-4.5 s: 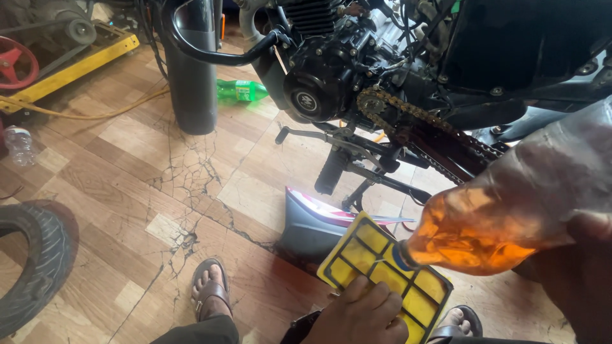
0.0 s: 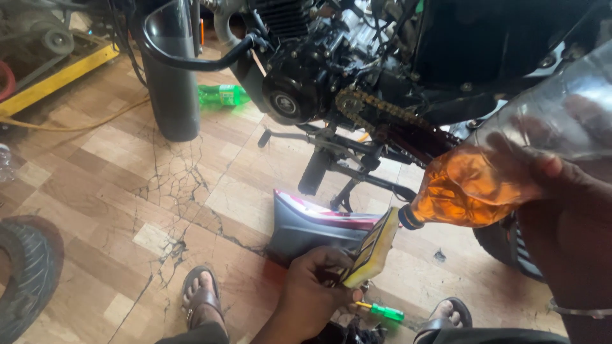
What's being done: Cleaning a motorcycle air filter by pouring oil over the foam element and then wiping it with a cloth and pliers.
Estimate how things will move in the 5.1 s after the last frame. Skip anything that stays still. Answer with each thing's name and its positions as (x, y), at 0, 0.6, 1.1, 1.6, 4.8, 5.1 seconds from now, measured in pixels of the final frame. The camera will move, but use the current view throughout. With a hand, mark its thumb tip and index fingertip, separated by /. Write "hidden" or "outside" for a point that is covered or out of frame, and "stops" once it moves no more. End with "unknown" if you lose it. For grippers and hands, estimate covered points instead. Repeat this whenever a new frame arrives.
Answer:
yellow foam air filter with black grid: (373, 248) (353, 274) (348, 262) (335, 255) (191, 199) (146, 193)
clear plastic bottle of orange liquid: hidden (520, 152) (516, 160) (507, 183) hidden hidden
left hand: (359, 294)/(348, 267) (326, 260)/(328, 247) (313, 251)/(321, 240) (306, 247)/(315, 239) (176, 182)/(182, 174) (142, 200)/(124, 190)

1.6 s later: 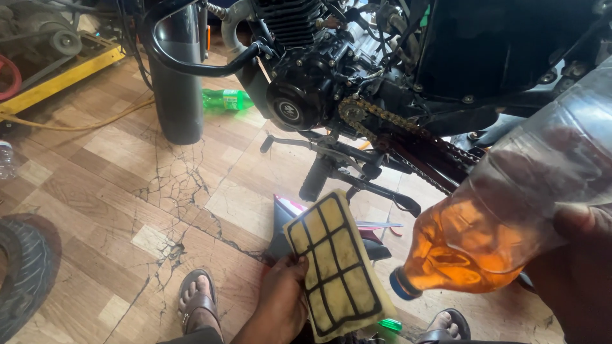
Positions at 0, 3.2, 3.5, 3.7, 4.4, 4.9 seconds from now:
yellow foam air filter with black grid: (335, 266) (193, 205) (149, 198) (111, 197) (116, 205) (107, 210)
blue air blow gun with metal nozzle: hidden hidden (314, 303) (289, 302) (272, 288) (275, 284)
left hand: (306, 256)/(316, 248) (179, 188)/(185, 180) (144, 206)/(128, 195) (126, 218)/(90, 202) (131, 225)/(103, 220) (125, 224)/(115, 220)

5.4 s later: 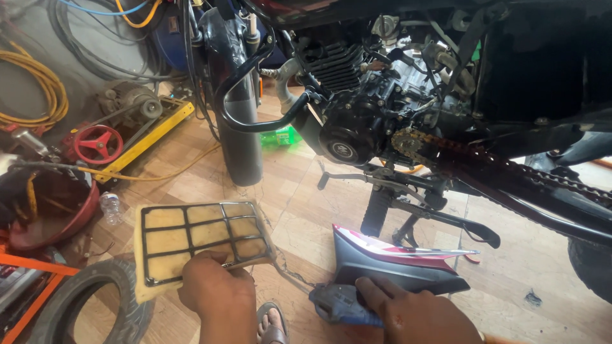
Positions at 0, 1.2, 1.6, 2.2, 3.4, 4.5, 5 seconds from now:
yellow foam air filter with black grid: (203, 242) (235, 232) (227, 237) (233, 236) (257, 238) (251, 236) (286, 233)
blue air blow gun with metal nozzle: (339, 303) (332, 316) (349, 295) (358, 286) (371, 268) (365, 278) (351, 296)
left hand: (215, 255)/(209, 249) (228, 238)/(236, 230) (217, 240)/(224, 230) (223, 240)/(227, 231) (248, 243)/(253, 234) (243, 241)/(245, 232) (271, 232)/(276, 226)
right hand: (373, 333)/(361, 290) (368, 335)/(362, 289) (402, 321)/(376, 274) (404, 320)/(387, 275) (415, 297)/(398, 259) (400, 309)/(388, 264) (409, 319)/(374, 273)

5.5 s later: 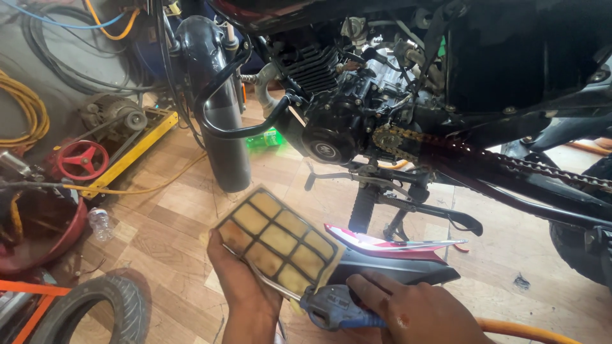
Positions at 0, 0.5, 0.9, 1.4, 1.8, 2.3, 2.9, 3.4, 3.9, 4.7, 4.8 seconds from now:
yellow foam air filter with black grid: (277, 241) (299, 232) (323, 220) (332, 230) (314, 218) (320, 228) (356, 250) (351, 250) (337, 244) (339, 251) (326, 252)
blue air blow gun with metal nozzle: (333, 307) (355, 290) (403, 269) (399, 278) (411, 260) (411, 259) (397, 277) (394, 283) (390, 291) (406, 275) (412, 269)
left hand: (215, 232)/(250, 207) (227, 220)/(266, 193) (254, 205)/(294, 188) (272, 199)/(315, 186) (260, 199)/(295, 192) (273, 206)/(306, 203) (292, 212)/(330, 200) (290, 221)/(333, 210) (274, 226)/(310, 212) (288, 220)/(325, 215) (289, 221)/(321, 223)
right hand: (383, 326)/(358, 281) (405, 320)/(375, 263) (447, 290)/(418, 257) (448, 311)/(417, 266) (457, 292)/(427, 251) (456, 295)/(428, 250) (447, 309)/(417, 264) (447, 313)/(416, 269) (448, 320)/(412, 269) (454, 300)/(423, 263) (461, 295)/(429, 260)

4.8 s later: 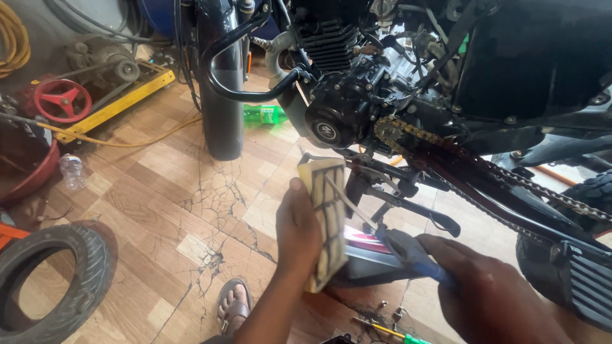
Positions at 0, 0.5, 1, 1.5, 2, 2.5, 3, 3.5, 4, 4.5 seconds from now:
yellow foam air filter with black grid: (325, 220) (317, 185) (302, 194) (303, 203) (313, 209) (280, 210) (285, 217) (336, 242) (333, 247) (340, 256)
blue air blow gun with metal nozzle: (404, 248) (416, 259) (405, 266) (403, 253) (406, 238) (387, 272) (397, 252) (386, 263) (386, 265) (393, 286)
left hand: (294, 184)/(322, 193) (328, 222)/(310, 190) (315, 220)/(298, 201) (313, 230)/(308, 205) (321, 241)/(320, 211) (305, 228)/(306, 214) (306, 242)/(314, 221) (343, 281)/(353, 270) (352, 293)/(361, 286) (358, 299)/(361, 296)
right hand: (447, 277)/(421, 242) (462, 285)/(434, 261) (454, 299)/(422, 259) (450, 289)/(421, 251) (443, 269)/(421, 239) (443, 300)/(409, 262) (443, 290)/(419, 250) (438, 291)/(406, 261) (436, 293)/(405, 263) (449, 304)/(416, 301)

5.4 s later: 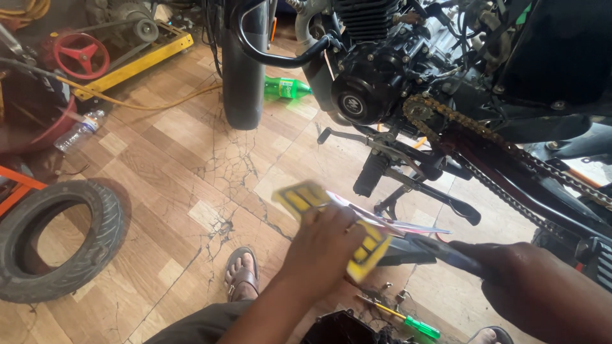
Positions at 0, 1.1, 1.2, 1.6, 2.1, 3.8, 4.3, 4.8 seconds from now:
yellow foam air filter with black grid: (333, 227) (321, 178) (320, 177) (322, 180) (324, 183) (331, 206) (325, 200) (318, 197)
blue air blow gun with metal nozzle: (435, 248) (401, 272) (403, 267) (408, 261) (408, 254) (388, 288) (409, 267) (414, 267)
left hand: (356, 249)/(362, 243) (295, 187)/(283, 197) (291, 186)/(282, 198) (301, 192)/(290, 201) (306, 195)/(291, 205) (322, 207)/(301, 177) (306, 202)/(292, 202) (299, 200)/(286, 201)
right hand: (487, 277)/(446, 251) (455, 298)/(426, 249) (460, 295)/(428, 247) (460, 285)/(431, 242) (464, 280)/(425, 240) (570, 312)/(544, 278) (463, 299)/(424, 250) (462, 293)/(426, 258)

